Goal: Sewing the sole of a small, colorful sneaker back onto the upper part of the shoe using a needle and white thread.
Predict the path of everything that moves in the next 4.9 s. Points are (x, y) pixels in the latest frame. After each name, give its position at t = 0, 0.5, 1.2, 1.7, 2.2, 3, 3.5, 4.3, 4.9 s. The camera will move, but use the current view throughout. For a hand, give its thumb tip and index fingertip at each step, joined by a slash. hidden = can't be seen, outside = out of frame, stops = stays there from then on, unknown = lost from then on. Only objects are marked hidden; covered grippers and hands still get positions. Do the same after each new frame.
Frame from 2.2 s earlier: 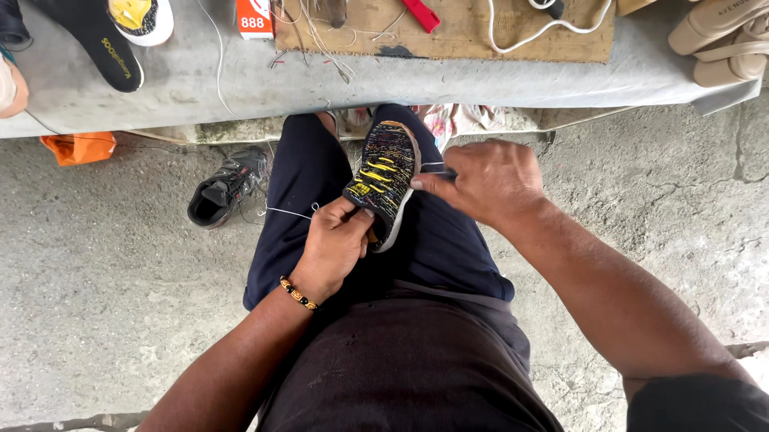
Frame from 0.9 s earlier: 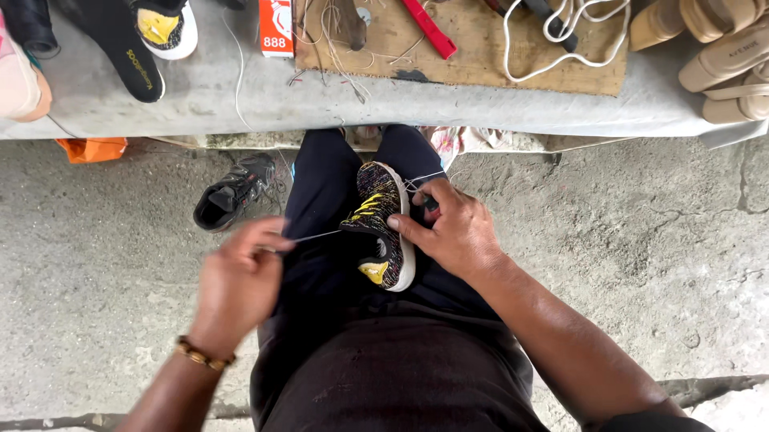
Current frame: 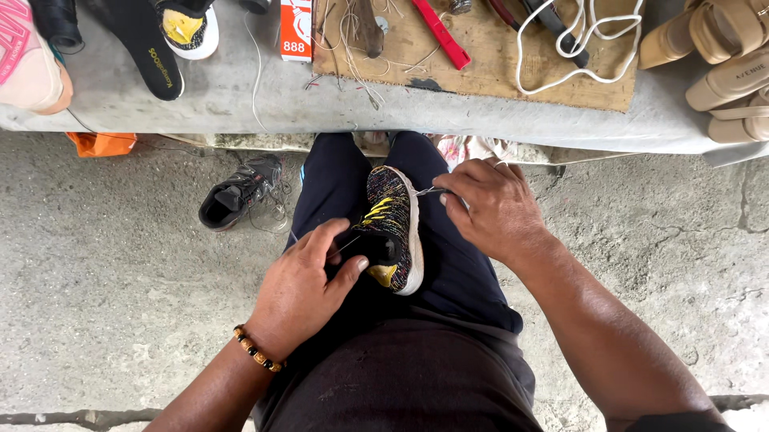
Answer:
small multicolored knit sneaker with yellow laces: (392, 228) (391, 229) (387, 212) (392, 227) (391, 232) (419, 247) (404, 258) (412, 244) (416, 242)
stitching awl with red and black handle: (442, 191) (615, 215) (476, 218) (442, 209) (435, 210) hidden hidden hidden hidden
white sewing thread: (346, 245) (461, 188) (440, 201) (426, 202) (350, 257) (308, 232) (316, 235) (314, 231) (316, 237)
left hand: (361, 261)/(347, 225) (353, 271)/(333, 286) (390, 265)/(373, 247) (382, 255)/(375, 246) (328, 275)/(296, 303) (390, 296)/(381, 278) (407, 300)/(380, 292) (399, 291)/(376, 284) (403, 294)/(383, 291)
right hand: (443, 197)/(436, 184) (629, 198)/(605, 144) (477, 178)/(474, 199) (411, 218)/(436, 211) (407, 213)/(435, 214) (443, 191)/(429, 192) (425, 206)/(413, 200) (433, 193)/(429, 194) (435, 195)/(429, 194)

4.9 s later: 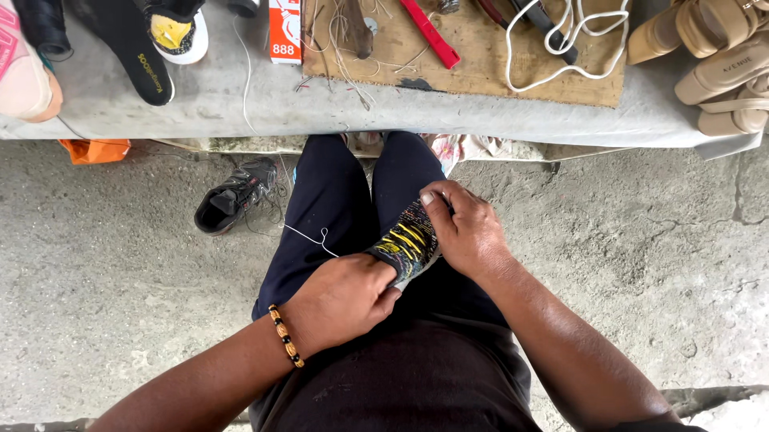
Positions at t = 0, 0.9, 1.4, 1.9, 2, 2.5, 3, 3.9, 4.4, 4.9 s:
small multicolored knit sneaker with yellow laces: (410, 241) (381, 237) (379, 237) (381, 236) (381, 236) (384, 237) (381, 237) (377, 239) (386, 226) (401, 224)
stitching awl with red and black handle: hidden (433, 231) (431, 236) (429, 233) (428, 233) (428, 225) (428, 217) (405, 224) (433, 213) (452, 223)
white sewing thread: (310, 239) (425, 188) (425, 188) (425, 188) (425, 188) (425, 188) (425, 188) (425, 188) (343, 247) (352, 242)
left hand: (398, 293)/(378, 291) (389, 264)/(387, 267) (392, 265)/(386, 274) (392, 263)/(387, 272) (391, 264)/(386, 275) (385, 268)/(386, 280) (388, 267)/(390, 279) (389, 261)/(387, 271) (336, 265)/(336, 239) (337, 250)/(337, 229)
right hand: (427, 193)/(421, 193) (428, 243)/(415, 217) (422, 235)/(407, 217) (428, 233)/(408, 217) (428, 234)/(410, 218) (424, 235)/(424, 233) (425, 229)/(413, 222) (407, 228)/(401, 219) (431, 230)/(426, 214) (443, 230)/(442, 214)

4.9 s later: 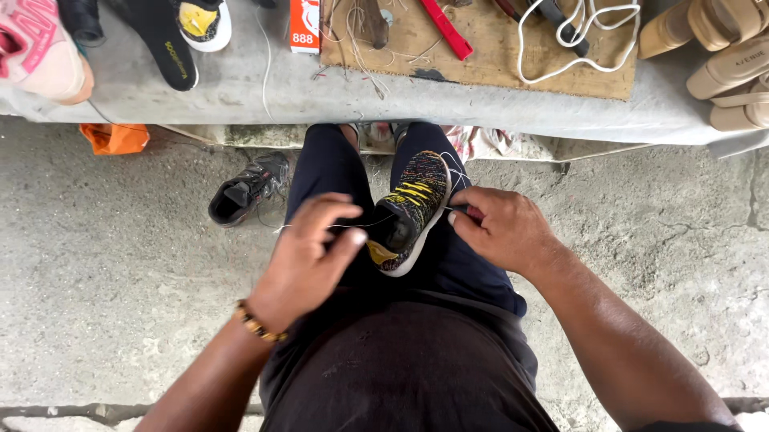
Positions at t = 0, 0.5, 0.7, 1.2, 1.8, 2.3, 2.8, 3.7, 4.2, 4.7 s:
small multicolored knit sneaker with yellow laces: (411, 210) (415, 211) (412, 211) (408, 218) (407, 215) (408, 217) (403, 209) (387, 231) stops
stitching awl with red and black handle: (461, 210) (468, 212) (461, 215) (456, 221) (453, 218) (450, 219) (443, 209) (434, 222) (429, 231) (445, 212)
white sewing thread: (364, 224) (371, 241) (388, 241) (359, 236) (387, 235) (306, 232) (313, 233) (430, 186) (292, 229) (433, 187)
left hand: (350, 230)/(350, 210) (311, 289)/(317, 270) (359, 278)/(372, 265) (355, 251)/(357, 231) (373, 250)/(389, 242) (393, 247)/(394, 251) (387, 240)/(395, 238) (379, 243)/(375, 254) (218, 233)/(228, 221) (352, 253)/(354, 217)
right hand: (453, 216)/(452, 201) (462, 220)/(461, 206) (453, 222)/(455, 211) (443, 225)/(450, 218) (445, 222)/(454, 222) (436, 223)/(464, 226) (433, 215)/(440, 208) (409, 233)/(428, 211) (386, 260)/(415, 219) (437, 217)/(431, 205)

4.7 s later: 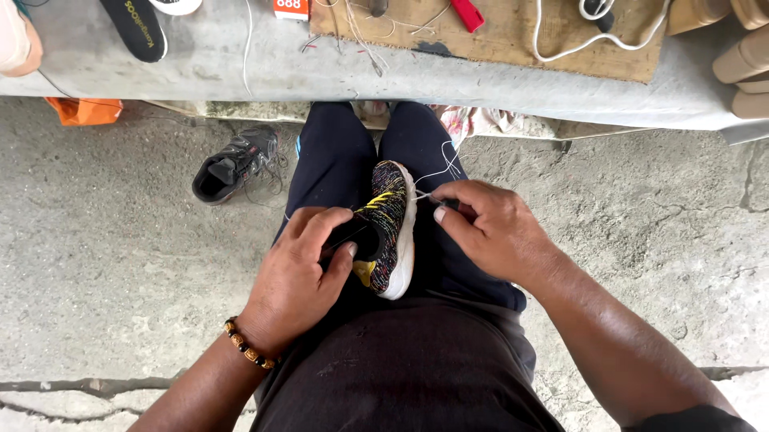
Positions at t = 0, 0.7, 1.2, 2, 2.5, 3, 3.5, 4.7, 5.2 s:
stitching awl with red and black handle: (451, 205) (446, 194) (460, 202) (474, 225) (441, 208) (449, 200) (460, 205) (444, 218) (450, 209)
white sewing thread: (437, 175) (438, 173) (436, 190) (446, 203) (432, 194) (362, 240) (443, 185) stops
left hand: (350, 248)/(352, 209) (348, 254)/(366, 224) (349, 254)/(367, 222) (376, 263)/(370, 239) (376, 261)/(352, 243) (367, 257)/(346, 255) (384, 246)/(379, 232) (398, 241)/(381, 254) (396, 243)/(388, 253)
right hand: (441, 211)/(436, 196) (441, 197)/(433, 182) (457, 206)/(443, 198) (463, 199)/(438, 196) (403, 213)/(437, 212) (416, 208)/(434, 202) (457, 211)/(440, 190) (439, 219)/(420, 203) (429, 222)/(429, 220)

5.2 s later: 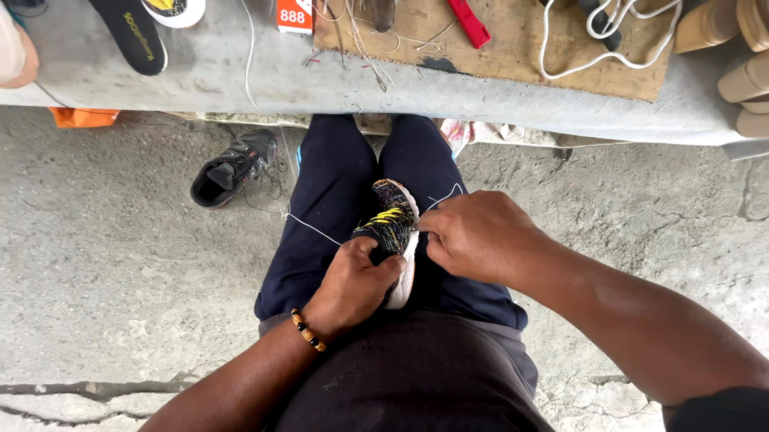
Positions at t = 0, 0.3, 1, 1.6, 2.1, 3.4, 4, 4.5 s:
small multicolored knit sneaker with yellow laces: (389, 235) (388, 234) (384, 233) (385, 241) (389, 242) (389, 251) stops
stitching awl with red and black handle: (451, 228) (455, 222) (443, 220) (432, 218) (436, 223) (438, 232) stops
white sewing thread: (442, 198) (442, 198) (442, 198) (302, 228) (305, 251) (349, 289) (292, 249) (291, 248)
left hand: (395, 259)/(387, 268) (403, 254)/(384, 269) (393, 253)/(379, 268) (376, 259)/(359, 267) (266, 274)/(274, 264) (297, 312)/(311, 315) (375, 247)/(388, 237) (367, 256)/(383, 248)
right hand: (429, 240)/(429, 237) (448, 239)/(429, 231) (421, 237)/(420, 228) (422, 234)/(422, 223) (429, 233)/(431, 219) (424, 242)/(438, 233) (419, 239)/(442, 241) (423, 238)/(429, 236)

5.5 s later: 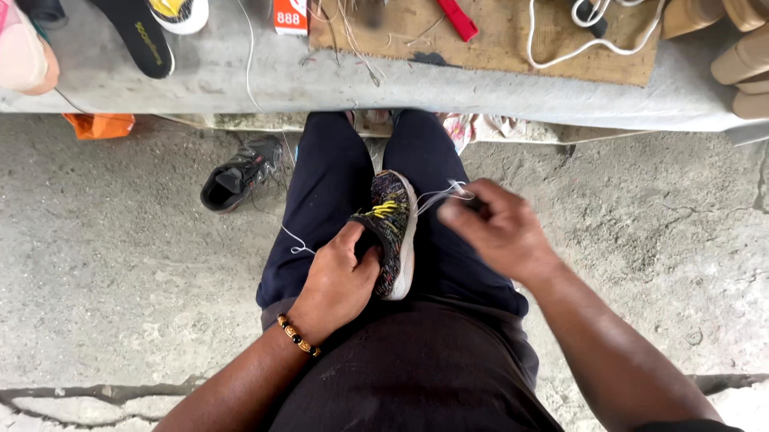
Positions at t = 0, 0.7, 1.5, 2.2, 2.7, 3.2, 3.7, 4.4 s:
stitching awl with red and black handle: (473, 204) (444, 214) (451, 221) (455, 226) (456, 228) (488, 239) (452, 219) (452, 222)
white sewing thread: (434, 198) (426, 198) (425, 213) (434, 212) (435, 213) (441, 213) (426, 213) (427, 218)
left hand: (378, 251)/(381, 233) (322, 252)/(322, 209) (369, 251)/(365, 209) stops
right hand: (446, 211)/(454, 208) (426, 226)/(428, 208) (440, 225)/(431, 213) (444, 230)/(438, 214) (445, 232)/(438, 216) (485, 226)/(461, 222) (435, 219)/(436, 215) (430, 232)/(431, 229)

